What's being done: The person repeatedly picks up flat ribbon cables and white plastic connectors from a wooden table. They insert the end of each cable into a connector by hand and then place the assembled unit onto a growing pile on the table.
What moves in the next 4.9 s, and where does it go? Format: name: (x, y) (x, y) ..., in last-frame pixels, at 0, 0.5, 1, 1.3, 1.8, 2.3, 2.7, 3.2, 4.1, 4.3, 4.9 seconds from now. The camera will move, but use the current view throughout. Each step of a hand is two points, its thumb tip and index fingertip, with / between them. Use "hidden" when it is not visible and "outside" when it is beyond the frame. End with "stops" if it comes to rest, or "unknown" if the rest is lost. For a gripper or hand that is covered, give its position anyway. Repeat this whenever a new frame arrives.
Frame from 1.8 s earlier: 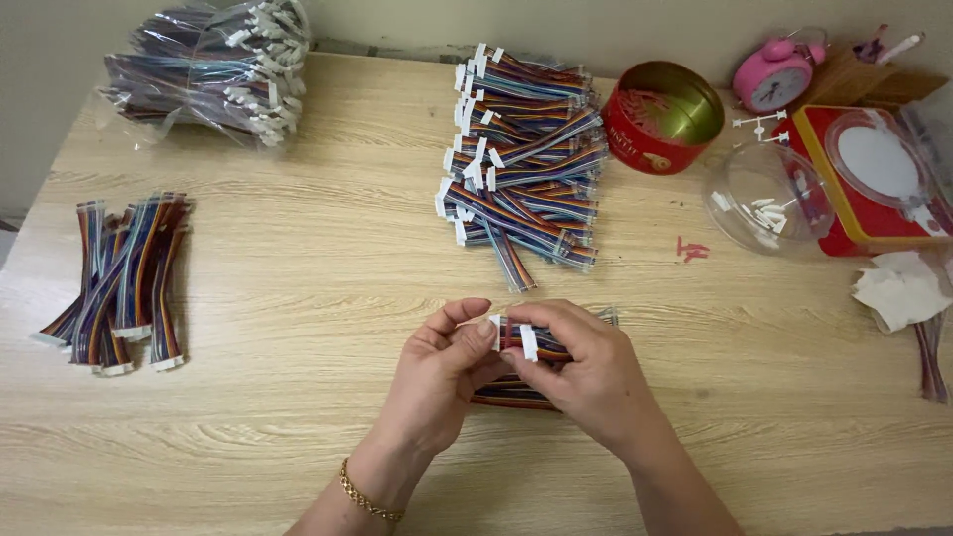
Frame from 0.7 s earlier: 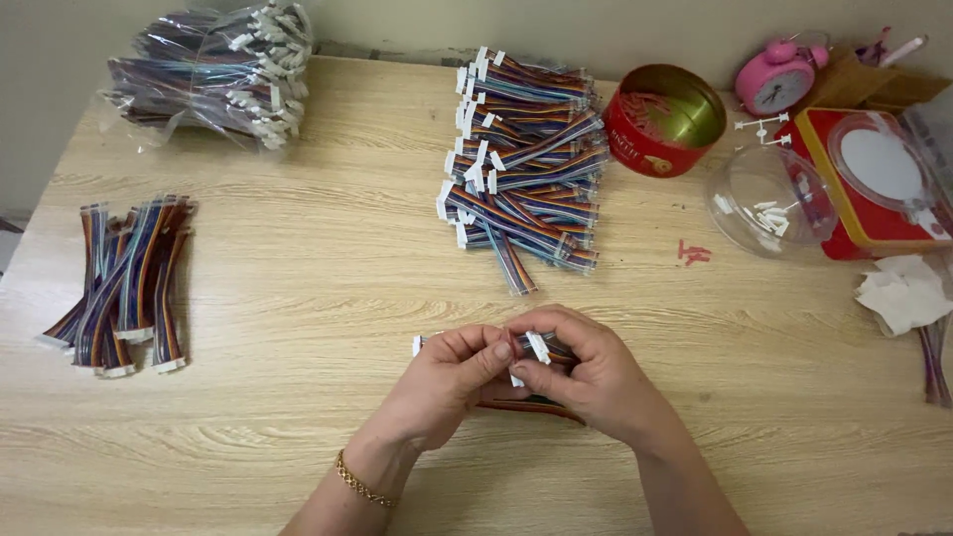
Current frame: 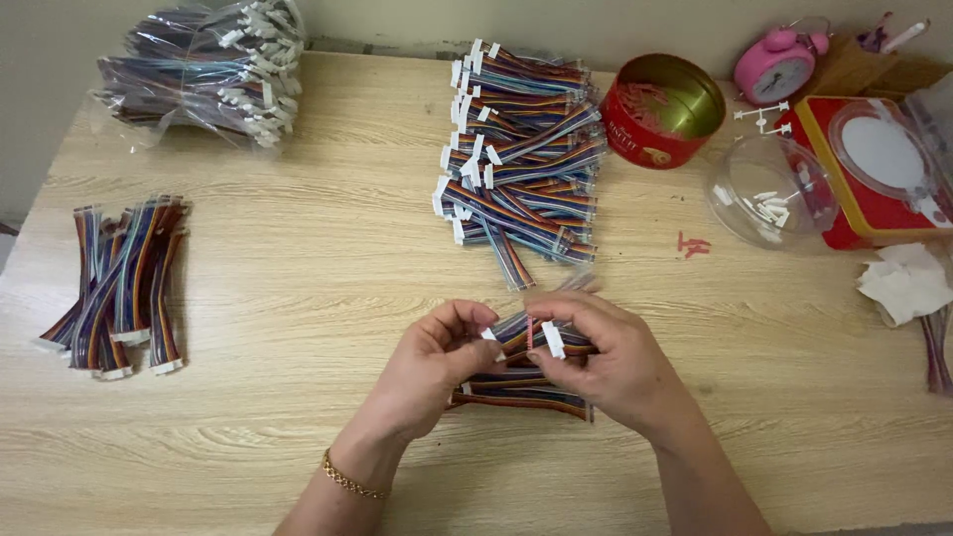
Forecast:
rainbow ribbon cable with wide white connector: (581, 344) (574, 355) (577, 362) (574, 357) (576, 356) (565, 363) (566, 361) (565, 354) (574, 361) stops
rainbow ribbon cable with white connector: (539, 313) (588, 308) (595, 314) (587, 314) (590, 314) (574, 319) (580, 320) (574, 319) (587, 317) stops
thin red plastic clip: (530, 332) hidden hidden hidden hidden hidden hidden (508, 340) hidden hidden hidden
left hand: (494, 344)/(497, 322) (499, 338)/(502, 313) (498, 342)/(492, 313) (503, 335)/(492, 309) (492, 335)/(488, 301) (497, 339)/(488, 318) (503, 334)/(488, 307) (486, 329)/(486, 304) (503, 345)/(492, 306) (505, 348)/(492, 308) (503, 347)/(483, 314)
right hand: (531, 360)/(527, 314) (522, 376)/(511, 323) (533, 390)/(507, 326) (525, 381)/(510, 322) (524, 380)/(509, 317) (520, 379)/(508, 326) (516, 378)/(505, 321) (512, 365)/(510, 320) (523, 385)/(509, 331) (525, 393)/(507, 333) (532, 391)/(509, 337)

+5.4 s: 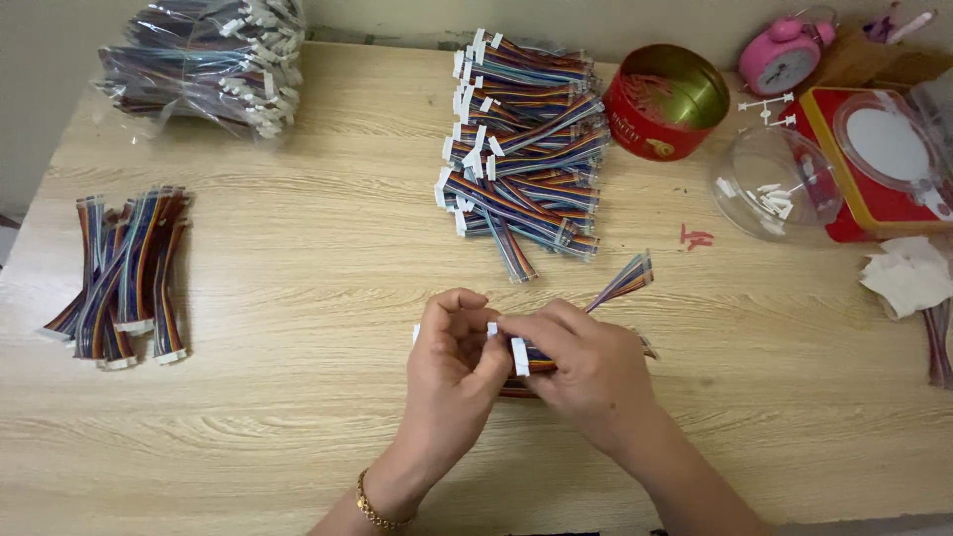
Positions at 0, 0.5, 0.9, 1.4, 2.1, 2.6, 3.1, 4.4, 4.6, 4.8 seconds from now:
rainbow ribbon cable with wide white connector: (573, 353) (573, 361) (572, 362) (576, 360) (567, 361) (567, 358) (569, 355) (600, 330) stops
rainbow ribbon cable with white connector: (581, 310) (587, 315) (589, 314) (593, 314) (585, 312) (583, 315) (583, 314) (560, 306) stops
left hand: (498, 338)/(484, 305) (503, 342)/(487, 308) (507, 337)/(494, 310) (501, 337)/(481, 299) (497, 341)/(478, 301) (497, 332)/(486, 299) (499, 332)/(508, 318) stops
right hand: (524, 376)/(504, 321) (524, 382)/(511, 327) (517, 383)/(513, 324) (521, 383)/(512, 324) (519, 386)/(502, 327) (518, 371)/(502, 317) (512, 361)/(511, 317) (520, 338)/(556, 348) stops

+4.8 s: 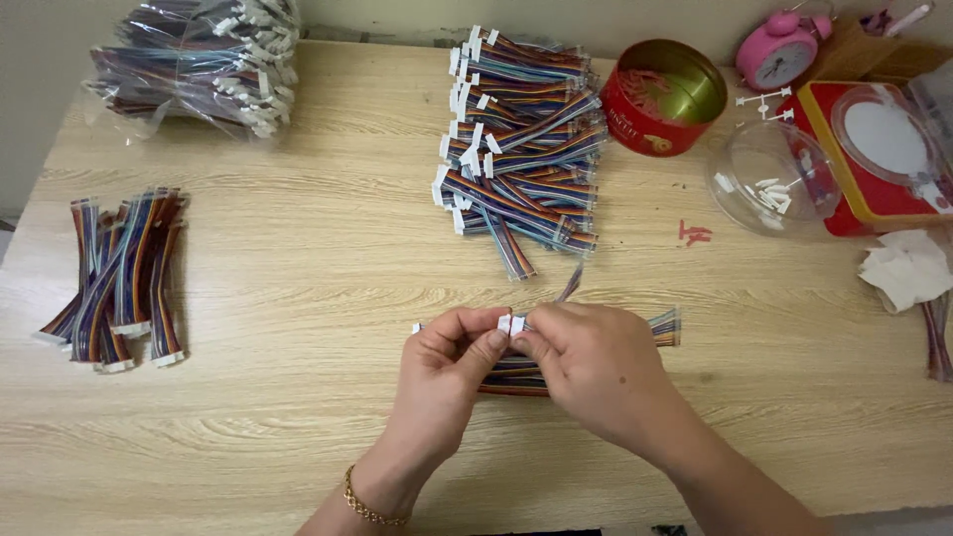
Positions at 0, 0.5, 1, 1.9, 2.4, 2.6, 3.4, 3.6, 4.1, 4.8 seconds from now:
rainbow ribbon cable with wide white connector: (596, 329) (594, 333) (597, 333) (601, 336) (626, 312) (606, 327) (638, 338) (639, 339) (443, 339) (648, 380)
rainbow ribbon cable with white connector: (554, 308) (546, 300) (555, 309) (552, 309) (528, 324) (516, 317) hidden hidden hidden hidden
small bunch of rainbow ribbon cables: (509, 375) (509, 375) (509, 375) (509, 375) (509, 375) (509, 375) (500, 376) (465, 366) (387, 345) (384, 340)
thin red plastic clip: (511, 323) (512, 337) (517, 334) (488, 316) hidden hidden hidden hidden hidden hidden
left hand: (500, 334)/(510, 320) (499, 343)/(510, 330) (505, 342)/(515, 330) (474, 318)/(489, 307) (474, 333)/(473, 319) (440, 266)/(436, 253) (462, 377)/(460, 361) (419, 378)/(422, 360) (404, 396)/(346, 316) (356, 373)/(344, 326)
right hand: (518, 339)/(546, 345) (522, 346)/(549, 348) (525, 343)/(556, 351) (524, 342)/(547, 345) (550, 325)/(566, 287) (559, 333)/(563, 311) (611, 343)/(608, 321) (604, 341)/(607, 327) (430, 342)/(394, 310) (615, 368)/(609, 339)

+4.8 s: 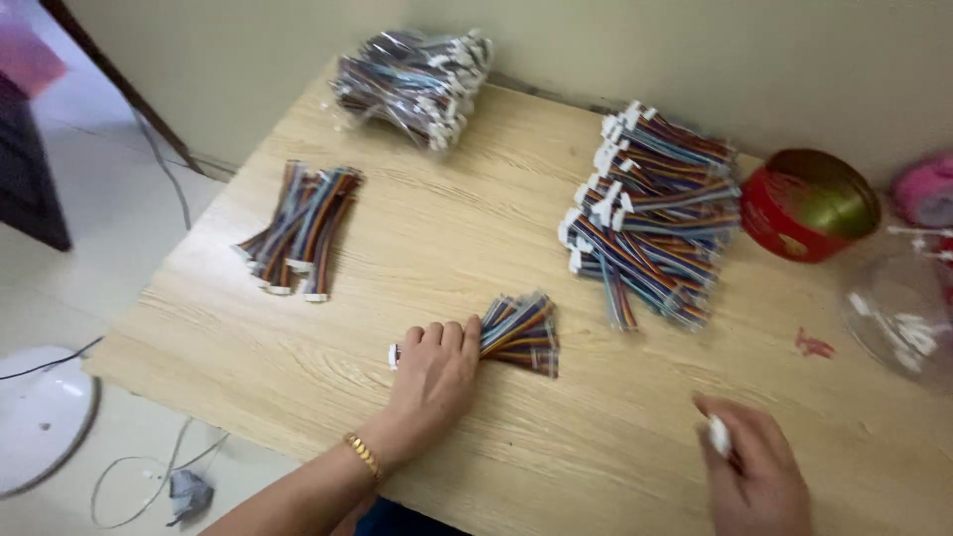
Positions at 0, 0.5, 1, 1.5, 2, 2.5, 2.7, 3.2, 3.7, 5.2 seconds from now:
rainbow ribbon cable with wide white connector: (736, 459) (754, 477) (706, 478) (846, 412) (810, 368) (857, 351) (832, 351) (800, 341) (642, 425) (637, 406)
small bunch of rainbow ribbon cables: (484, 339) (339, 226) (376, 220) stops
rainbow ribbon cable with white connector: hidden hidden (619, 265) (612, 295) (547, 379) (577, 403) (575, 413) (602, 385) (642, 372) (649, 386)
left hand: (464, 354)/(466, 311) (366, 244)/(318, 214) (572, 235)/(559, 208) (564, 292)/(555, 281) (491, 366)/(493, 345) (515, 382)/(522, 364) (510, 386)/(517, 375) (538, 369)/(542, 354) (561, 356)/(566, 344) (576, 373)/(579, 346)
right hand: (702, 436)/(704, 406) (725, 467)/(727, 434) (694, 472)/(693, 458) (812, 397)/(817, 401) (798, 345)/(783, 357) (811, 325)/(827, 344) (782, 312)/(804, 326) (768, 320)/(772, 333) (600, 412)/(596, 373) (624, 420)/(598, 355)

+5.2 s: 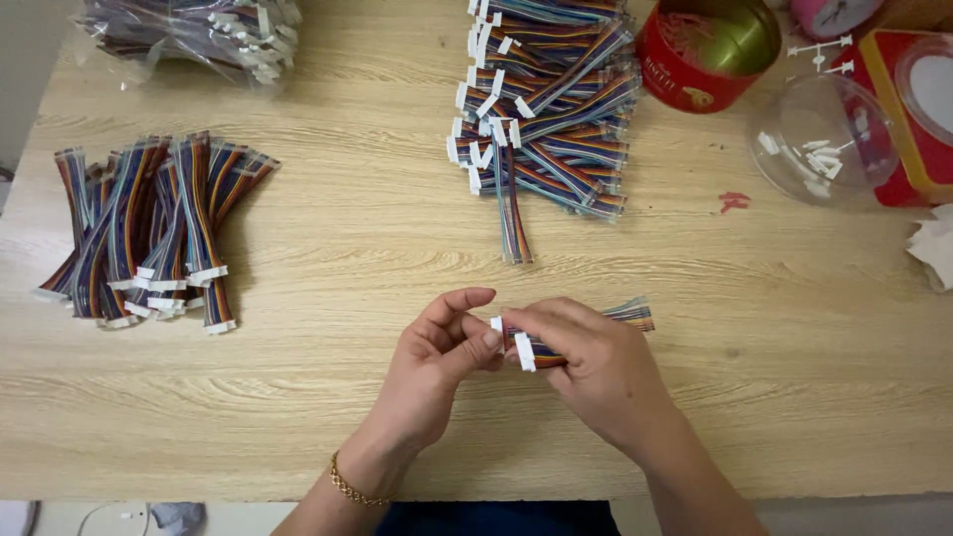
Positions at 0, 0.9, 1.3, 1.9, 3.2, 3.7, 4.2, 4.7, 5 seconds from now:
rainbow ribbon cable with wide white connector: (563, 354) (574, 356) (588, 347) (594, 336) (596, 338) (600, 335) (595, 336) (592, 345) (592, 348)
rainbow ribbon cable with white connector: (573, 323) (591, 325) (569, 316) (565, 323) (556, 324) (551, 331) stops
thin red plastic clip: (503, 333) (507, 336) (497, 328) (501, 343) (508, 358) (508, 340) stops
left hand: (492, 334)/(492, 298) (493, 331)/(505, 316) (485, 329)/(495, 314) (493, 343)/(504, 331) (501, 360)/(511, 346) (497, 340)/(507, 327) (492, 337)/(502, 322) (500, 341)/(510, 329) (500, 343)/(510, 332)
right hand: (553, 371)/(508, 312) (538, 366)/(525, 306) (536, 356)/(552, 336) (517, 342)/(533, 344) (527, 358)/(545, 358) (525, 343)/(544, 350) (521, 355)/(533, 344) (521, 354)/(545, 356) (519, 357)/(546, 358)

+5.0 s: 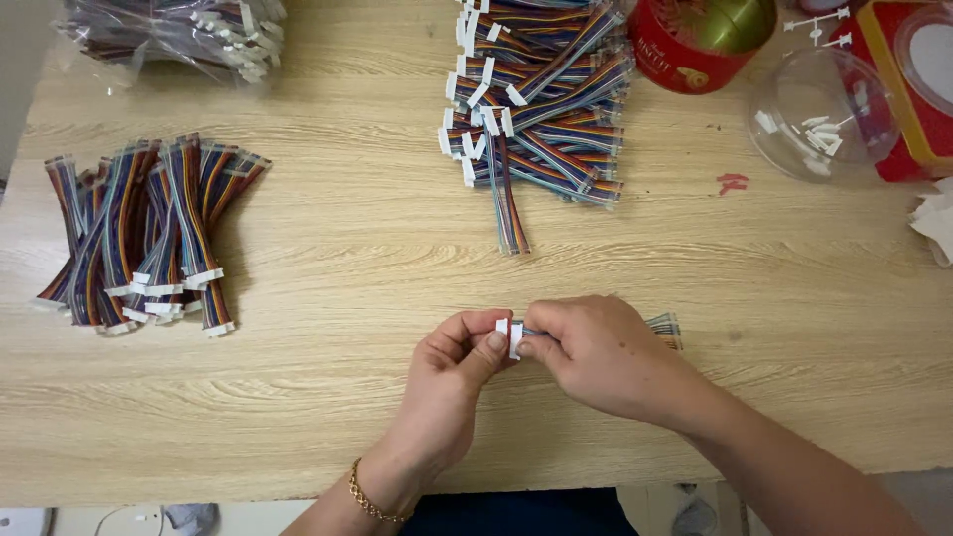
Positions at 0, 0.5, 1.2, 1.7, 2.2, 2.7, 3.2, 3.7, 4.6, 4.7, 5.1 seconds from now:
rainbow ribbon cable with wide white connector: (593, 335) (606, 327) (604, 326) (603, 325) (605, 327) (600, 324) (594, 328) (584, 330) (744, 232) (779, 231) (768, 203)
rainbow ribbon cable with white connector: (548, 326) (568, 311) (562, 311) (555, 318) (551, 320) (549, 317) (549, 319) (543, 317) (532, 328) stops
left hand: (500, 334)/(511, 323) (505, 332)/(518, 318) (510, 343)/(522, 329) (496, 324)/(512, 320) (501, 330)/(514, 331) (495, 319)/(505, 323) (494, 314)/(505, 318) (492, 315)/(504, 316) (482, 152)/(483, 127) (502, 140)/(498, 102) (513, 146)/(506, 118)
right hand: (520, 348)/(547, 347) (537, 339)/(548, 336) (529, 344)/(552, 341) (529, 338)/(535, 337) (523, 345)/(548, 345) (523, 338)/(546, 337) (521, 336)/(535, 338) (517, 331)/(522, 333) (705, 228)/(717, 229) (740, 224)/(754, 227) (739, 200)/(752, 192)

